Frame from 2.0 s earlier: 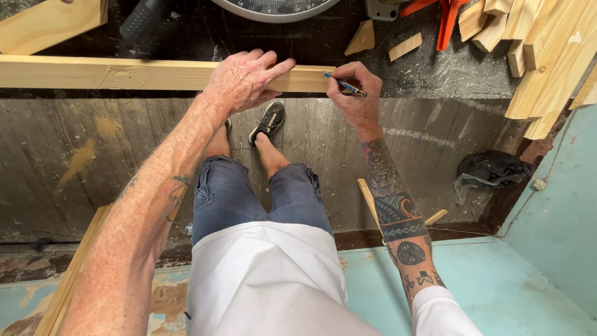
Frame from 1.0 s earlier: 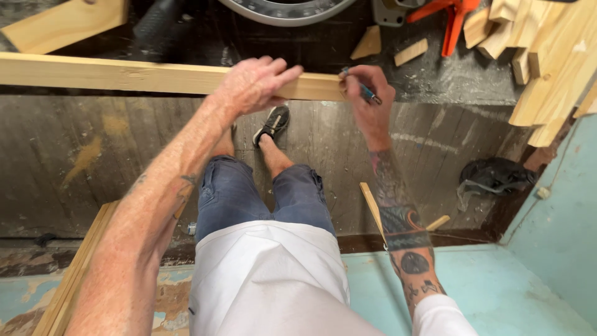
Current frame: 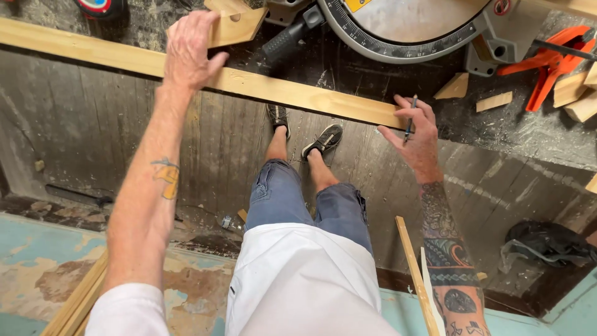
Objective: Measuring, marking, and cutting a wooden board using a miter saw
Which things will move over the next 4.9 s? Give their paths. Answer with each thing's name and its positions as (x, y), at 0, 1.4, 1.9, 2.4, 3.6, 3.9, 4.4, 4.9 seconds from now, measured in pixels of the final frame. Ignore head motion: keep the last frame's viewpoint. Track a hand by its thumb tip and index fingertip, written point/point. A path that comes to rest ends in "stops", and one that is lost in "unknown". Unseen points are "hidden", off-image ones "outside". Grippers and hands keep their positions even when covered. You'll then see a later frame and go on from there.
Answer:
long pine board: (157, 63) (187, 70) (182, 70) (178, 68) (168, 66) stops
blue mechanical pencil: (410, 119) (415, 132) (409, 131) stops
short angled wooden template piece: (222, 29) (353, 108) stops
left hand: (224, 53)/(214, 15) (352, 120)/(370, 99) (347, 119)/(370, 99) (349, 119)/(373, 99) (353, 121)/(371, 99) (358, 123)/(373, 99) (357, 122)/(374, 99) (352, 121)/(371, 99)
right hand: (380, 129)/(395, 115) (407, 124)/(411, 122) stops

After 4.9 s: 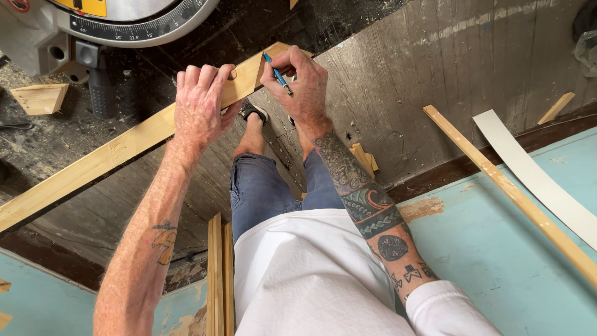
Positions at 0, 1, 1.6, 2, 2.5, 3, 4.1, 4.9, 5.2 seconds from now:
long pine board: (82, 172) (95, 163) (119, 151) (119, 151) (119, 151) (119, 151) (98, 213) (18, 195) outside
blue mechanical pencil: (278, 75) (275, 85) (286, 116) (138, 157) (88, 143) (88, 133) stops
short angled wooden template piece: (224, 88) (226, 87) (211, 109) (51, 193) (36, 152) stops
left hand: (238, 102)/(229, 69) (238, 103)/(230, 69) (231, 122)/(222, 92) (83, 187)/(45, 174) (63, 157)/(26, 130) (75, 151)/(14, 128) outside outside outside
right hand: (269, 67)/(274, 67) (263, 74)/(270, 74) (268, 116)/(271, 112) (136, 163)/(123, 164) (94, 144)/(82, 150) (82, 165)/(65, 166) (135, 205)/(118, 213) (109, 175)/(61, 177) (69, 172)/(20, 167)

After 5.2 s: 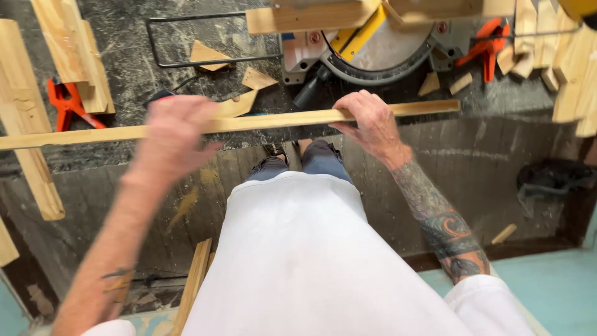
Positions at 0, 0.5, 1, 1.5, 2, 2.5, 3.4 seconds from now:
long pine board: (210, 126) (219, 132) (194, 94) (234, 50) (227, 36) (222, 32) (206, 29)
left hand: (216, 143)/(219, 110) (275, 128)/(272, 135) (253, 95)/(261, 74) (225, 58)/(229, 27) (221, 41)/(221, 13) (223, 39)/(221, 2) (329, 31)/(352, 4)
right hand: (333, 124)/(335, 110) (359, 116)/(361, 103) (340, 99)/(339, 61) (400, 39)/(415, 39) (396, 28)/(412, 13) (396, 28)/(406, 20) (391, 27)/(409, 26)

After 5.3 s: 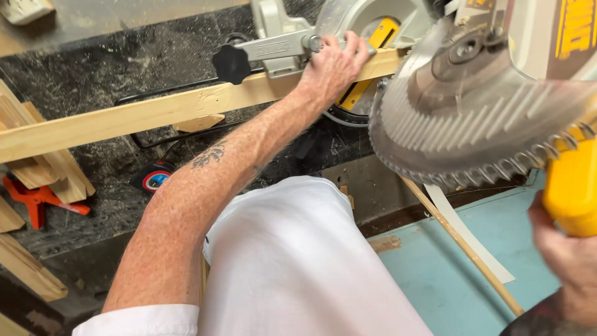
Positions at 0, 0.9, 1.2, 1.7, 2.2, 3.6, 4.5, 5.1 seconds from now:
long pine board: (163, 110) (155, 117) (150, 116) stops
DeWalt miter saw: (471, 70) (427, 76) (425, 78) (429, 76) (428, 76) (424, 76) stops
left hand: (338, 61)/(356, 36) (340, 70)/(370, 46) (345, 77)/(367, 51) (343, 89)/(366, 48) (342, 94)/(364, 51) (347, 75)/(363, 48) (353, 71)/(358, 53) (349, 85)/(362, 49)
right hand: (542, 193)/(574, 179) (454, 201)/(471, 192) (453, 200)/(470, 191) (467, 201)/(484, 193) (464, 201)/(481, 190) (457, 197)/(469, 191) (462, 195)/(474, 189) (462, 193)/(473, 189)

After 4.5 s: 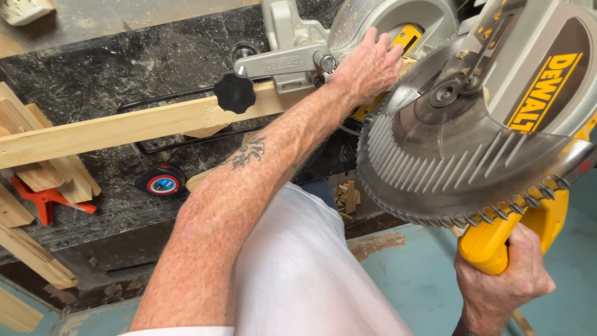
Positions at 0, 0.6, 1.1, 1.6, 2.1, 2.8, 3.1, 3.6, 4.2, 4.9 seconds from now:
left hand: (375, 78)/(382, 60) (369, 93)/(386, 55) (365, 88)/(390, 54) (369, 79)/(391, 54) (365, 75)/(388, 53) (374, 77)/(399, 47) (371, 81)/(393, 52) (373, 81)/(395, 53) (376, 80)/(384, 61) (389, 64)/(369, 44)

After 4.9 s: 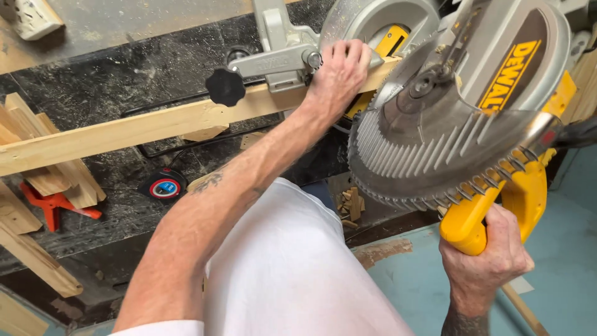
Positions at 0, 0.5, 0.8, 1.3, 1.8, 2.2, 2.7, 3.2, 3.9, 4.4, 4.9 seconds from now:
long pine board: (157, 126) (153, 125) (151, 123) (155, 123) (156, 125) (163, 121) (169, 123) (169, 123) (164, 123) (168, 121) (169, 124)
left hand: (371, 65)/(351, 47) (352, 67)/(351, 50) (353, 62)/(351, 49) (356, 59)/(349, 42) (353, 64)/(342, 60) (346, 67)/(345, 51) (342, 73)/(344, 56) (343, 76)/(348, 57) (340, 72)/(341, 57) (338, 73)/(343, 55) (340, 77)/(346, 56)
right hand: (470, 220)/(477, 209) (475, 213)/(480, 207) (468, 222)/(479, 208) (466, 218)/(478, 208) (462, 218)/(477, 207) (449, 224)/(478, 215) (452, 213)/(478, 231) (449, 217)/(478, 232) (463, 217)/(496, 246) (465, 219)/(493, 247) (452, 216)/(483, 244)

